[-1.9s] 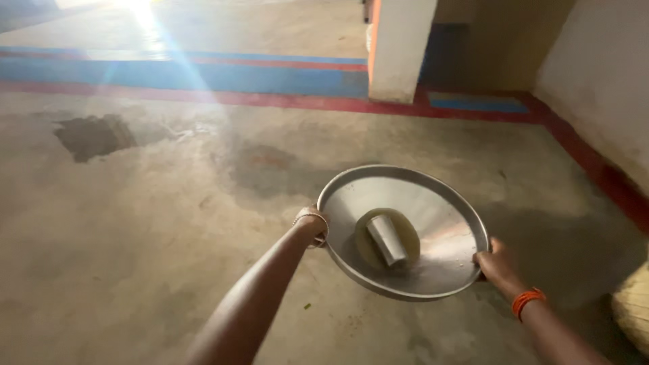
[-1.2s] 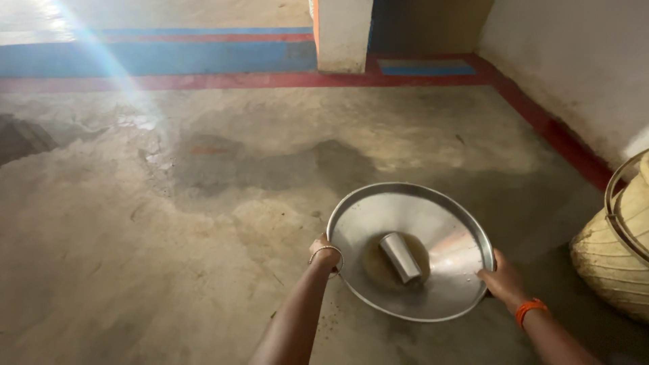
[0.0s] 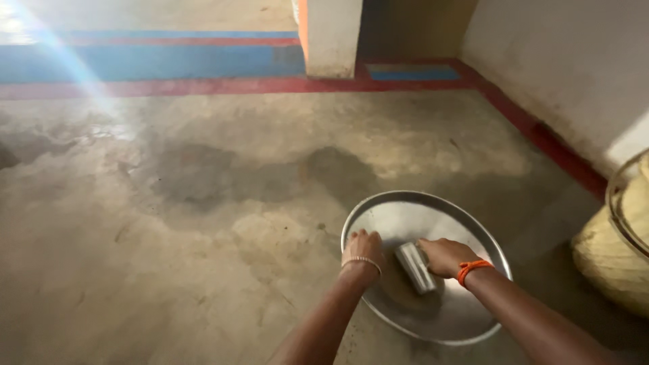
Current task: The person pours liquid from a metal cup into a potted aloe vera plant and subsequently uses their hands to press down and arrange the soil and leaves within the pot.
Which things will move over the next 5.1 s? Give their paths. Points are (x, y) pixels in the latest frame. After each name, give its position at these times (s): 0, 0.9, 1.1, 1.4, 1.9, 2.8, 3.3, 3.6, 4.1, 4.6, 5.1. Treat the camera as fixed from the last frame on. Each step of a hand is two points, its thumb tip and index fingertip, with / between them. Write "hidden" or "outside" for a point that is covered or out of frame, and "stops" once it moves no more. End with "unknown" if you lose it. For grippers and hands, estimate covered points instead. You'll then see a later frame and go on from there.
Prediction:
steel cup: (416, 268) (418, 243) (449, 230) (510, 195) (587, 190) outside outside outside outside outside (639, 183)
left hand: (379, 254)/(375, 245) (393, 266)/(391, 248) (423, 267)/(409, 228) (496, 228)/(468, 197) (553, 215)/(515, 180) (634, 213)/(593, 172) outside/(633, 180) outside/(630, 180) outside/(632, 175) outside (624, 196)/(576, 162)
right hand: (432, 265)/(422, 252) (402, 260)/(409, 218) (433, 240)/(437, 198) (488, 204)/(493, 169) (569, 196)/(553, 169) (648, 173)/(634, 176) (648, 198)/outside outside outside (637, 202)/(639, 192) outside

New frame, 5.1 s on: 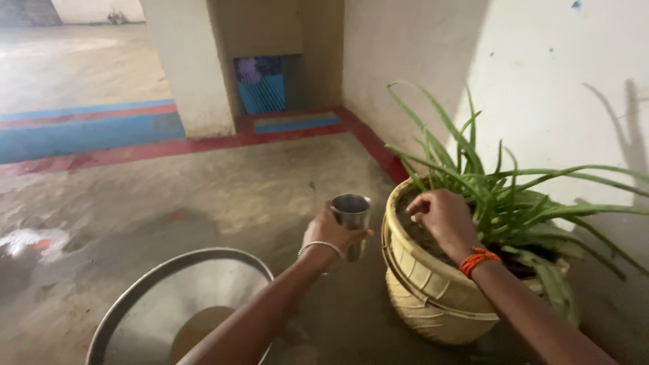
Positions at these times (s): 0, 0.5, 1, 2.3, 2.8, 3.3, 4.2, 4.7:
steel cup: (351, 225) (314, 262) (307, 279) (307, 288) stops
aloe vera plant in a yellow bucket pot: (472, 248) (472, 248) (472, 248) (475, 241) (467, 241) (463, 240) (463, 237) (448, 235)
left hand: (370, 235)/(339, 204) (330, 269)/(300, 245) (309, 289)/(300, 262) (408, 228)/(390, 225) (399, 215)/(390, 219) (422, 239)/(392, 243) (419, 239)/(400, 249) (395, 242)/(386, 231)
right hand: (410, 217)/(410, 214) (346, 270)/(334, 268) (334, 277)/(326, 275) (412, 256)/(423, 249) (398, 235)/(403, 231) (459, 250)/(455, 243) (504, 302)/(504, 254) (464, 273)/(463, 249)

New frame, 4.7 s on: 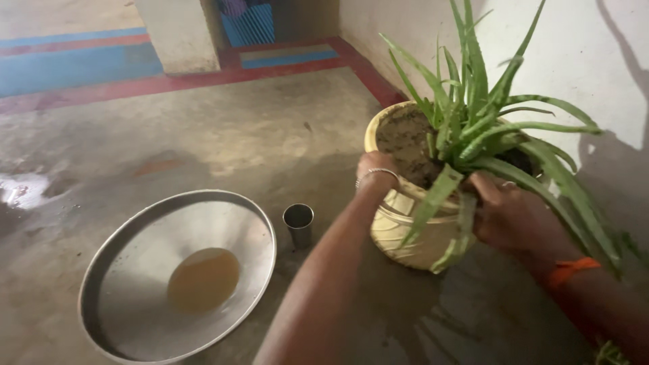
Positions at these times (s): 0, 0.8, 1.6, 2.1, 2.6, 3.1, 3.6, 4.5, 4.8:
aloe vera plant in a yellow bucket pot: (451, 172) (442, 166) (444, 169) (444, 169) (443, 169) (444, 168) (438, 170) (442, 174) (438, 179)
left hand: (395, 182)/(385, 171) (369, 152)/(371, 164) (417, 233)/(423, 230) (390, 244)/(387, 248) (447, 237)/(455, 239) (440, 186)/(446, 200) (429, 189)/(443, 202) (417, 191)/(423, 208) (405, 206)/(406, 215)
right hand: (467, 209)/(469, 184) (431, 188)/(429, 155) (502, 149)/(496, 144) (523, 170)/(519, 171) (517, 181)/(554, 171) (517, 176)/(534, 199) (502, 187)/(505, 196) (524, 180)/(524, 193) (528, 189)/(523, 200)

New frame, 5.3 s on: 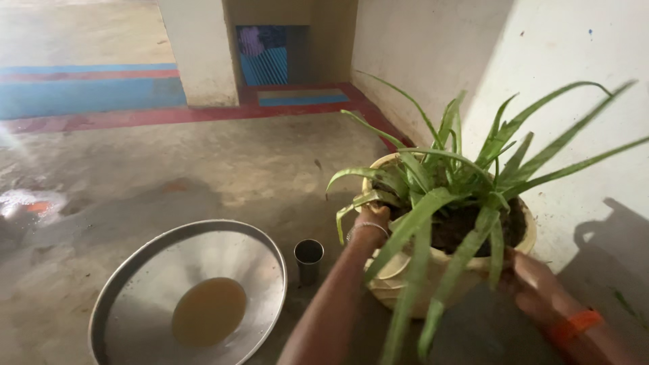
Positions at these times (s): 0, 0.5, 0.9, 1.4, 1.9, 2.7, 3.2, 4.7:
left hand: (388, 209)/(373, 214) (394, 218)/(389, 229) (390, 215)/(383, 227) (387, 205)/(381, 196) (363, 194)/(355, 197) (409, 230)/(401, 233) (457, 199)/(445, 211) (495, 254)/(465, 248)
right hand: (496, 258)/(486, 263) (521, 224)/(513, 225) (525, 239)/(520, 227) (527, 253)/(531, 248) (510, 230)/(524, 243) (479, 240)/(470, 232) (486, 233)/(488, 197) (471, 194)/(479, 183)

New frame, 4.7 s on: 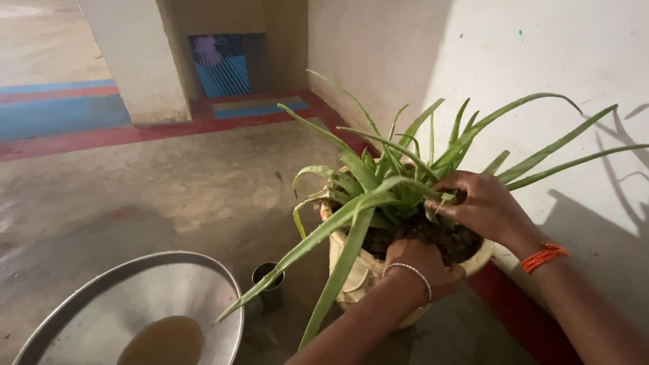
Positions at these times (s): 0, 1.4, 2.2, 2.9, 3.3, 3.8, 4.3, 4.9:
left hand: (458, 267)/(429, 261) (457, 257)/(429, 224) (454, 266)/(417, 267) (394, 248)/(385, 239) (399, 247)/(387, 244) (382, 246)/(372, 241) (393, 245)/(371, 227) (382, 244)/(344, 205)

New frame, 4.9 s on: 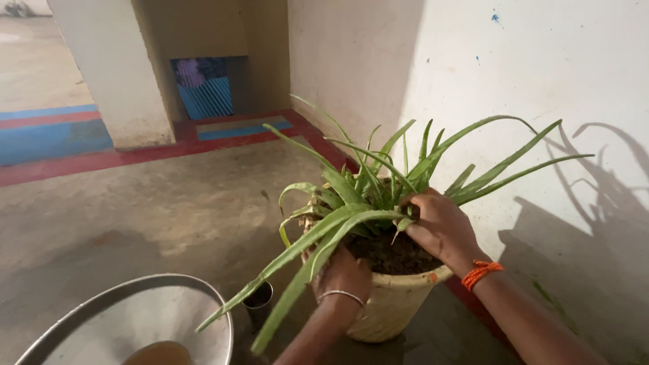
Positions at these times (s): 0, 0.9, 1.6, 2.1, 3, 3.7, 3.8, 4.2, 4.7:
left hand: (363, 257)/(326, 220) (338, 240)/(334, 214) (356, 225)/(353, 214) (365, 246)/(359, 239) (371, 247)/(368, 231) (391, 246)/(387, 233) (393, 244)/(389, 231) (384, 257)/(381, 240) (394, 278)/(390, 261)
right hand: (400, 225)/(405, 212) (395, 225)/(378, 220) (368, 221)/(372, 214) (383, 223)/(378, 207) (375, 225)/(375, 209) (371, 226)/(377, 207) (372, 223)/(377, 207) (367, 228)/(373, 215) (374, 221)/(382, 206)

